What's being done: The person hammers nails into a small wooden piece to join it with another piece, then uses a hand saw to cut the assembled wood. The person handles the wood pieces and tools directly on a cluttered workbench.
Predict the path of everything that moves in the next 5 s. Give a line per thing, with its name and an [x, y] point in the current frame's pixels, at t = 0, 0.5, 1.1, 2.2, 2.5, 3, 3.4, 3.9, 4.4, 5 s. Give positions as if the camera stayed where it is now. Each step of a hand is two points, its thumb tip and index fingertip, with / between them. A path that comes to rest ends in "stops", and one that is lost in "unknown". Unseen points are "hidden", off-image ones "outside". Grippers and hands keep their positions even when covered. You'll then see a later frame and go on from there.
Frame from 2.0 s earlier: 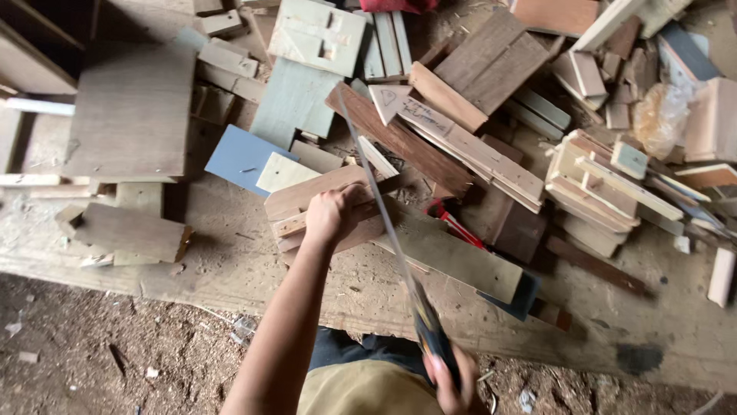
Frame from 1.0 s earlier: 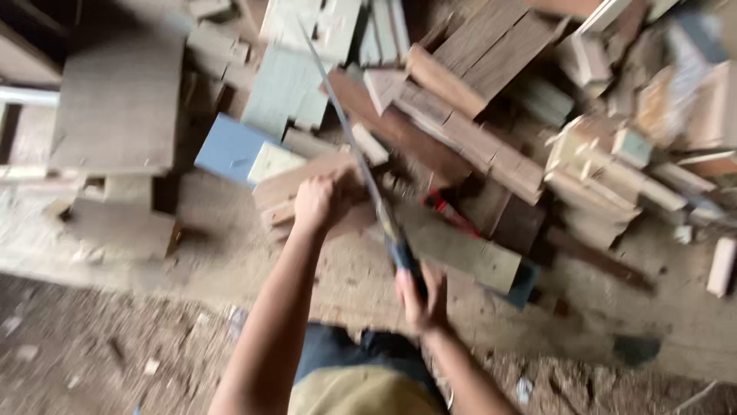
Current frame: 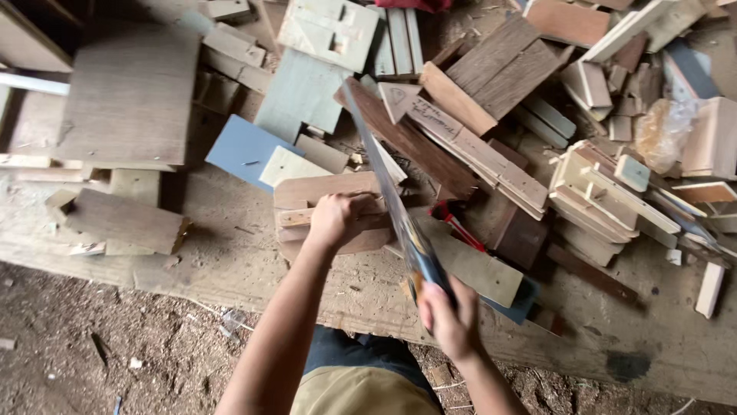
hand saw with black and yellow handle: [397, 216] [401, 238] [391, 214] [392, 237] [396, 235] [378, 202] [384, 191] [392, 224] [407, 264] [409, 264]
left hand: [371, 217]/[372, 200] [367, 214]/[368, 200] [372, 213]/[369, 195] [370, 208]/[370, 192] [366, 207]/[369, 187] [374, 203]/[361, 198] [367, 196]/[364, 189] [365, 199]/[364, 191] [380, 213]/[376, 202] [349, 175]/[331, 155]
right hand: [432, 295]/[425, 310] [444, 315]/[434, 330] [423, 281]/[416, 300] [423, 321]/[414, 331] [421, 326]/[415, 335] [415, 310]/[410, 319] [424, 292]/[416, 302] [429, 309]/[420, 320] [438, 359]/[432, 365] [443, 350]/[434, 348]

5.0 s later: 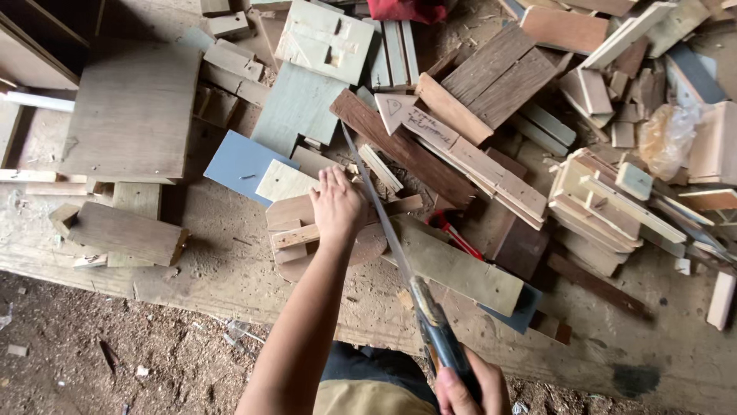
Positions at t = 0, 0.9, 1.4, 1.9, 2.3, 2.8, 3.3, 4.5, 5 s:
hand saw with black and yellow handle: [408, 274] [384, 212] [383, 205] [378, 200] [380, 222] [387, 258] [392, 302] [383, 197] [380, 194]
left hand: [348, 182]/[330, 161] [354, 180]/[350, 189] [354, 182]/[353, 183] [356, 187]/[355, 186] [354, 178]/[349, 189] [358, 179]/[348, 187] [349, 175]/[345, 180] [355, 181]/[349, 193] [361, 182]/[351, 190]
right hand: [441, 366]/[433, 362] [408, 309]/[405, 319] [404, 299]/[400, 306] [402, 303]/[397, 312] [413, 315]/[404, 321] [400, 370]/[395, 372] [406, 387]/[407, 391] [408, 302]/[401, 307] [403, 301]/[394, 306]

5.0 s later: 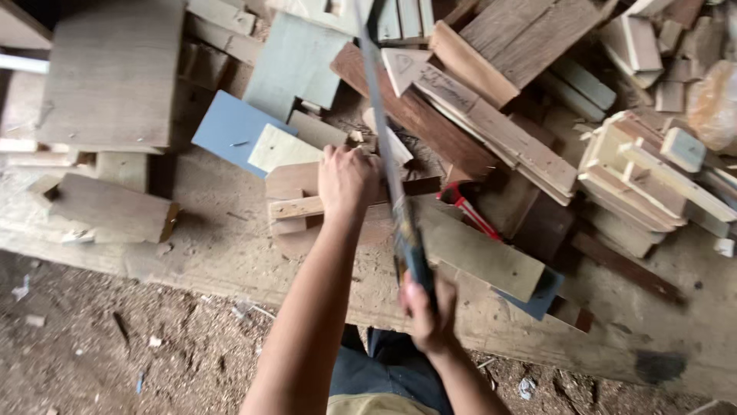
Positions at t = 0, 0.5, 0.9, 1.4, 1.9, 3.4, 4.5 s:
hand saw with black and yellow handle: [390, 173] [386, 169] [403, 216] [388, 185] [387, 179] [386, 167] [386, 147]
left hand: [370, 160]/[359, 169] [369, 162]/[353, 156] [364, 158]/[356, 170] [366, 159]/[355, 161] [363, 154]/[350, 163] [364, 147]/[358, 149] [363, 142]/[356, 147]
right hand: [416, 294]/[407, 298] [433, 271]/[424, 275] [439, 322]/[432, 324] [425, 299]/[417, 307] [425, 293]/[420, 299] [423, 274]/[419, 287] [440, 263]/[433, 270]

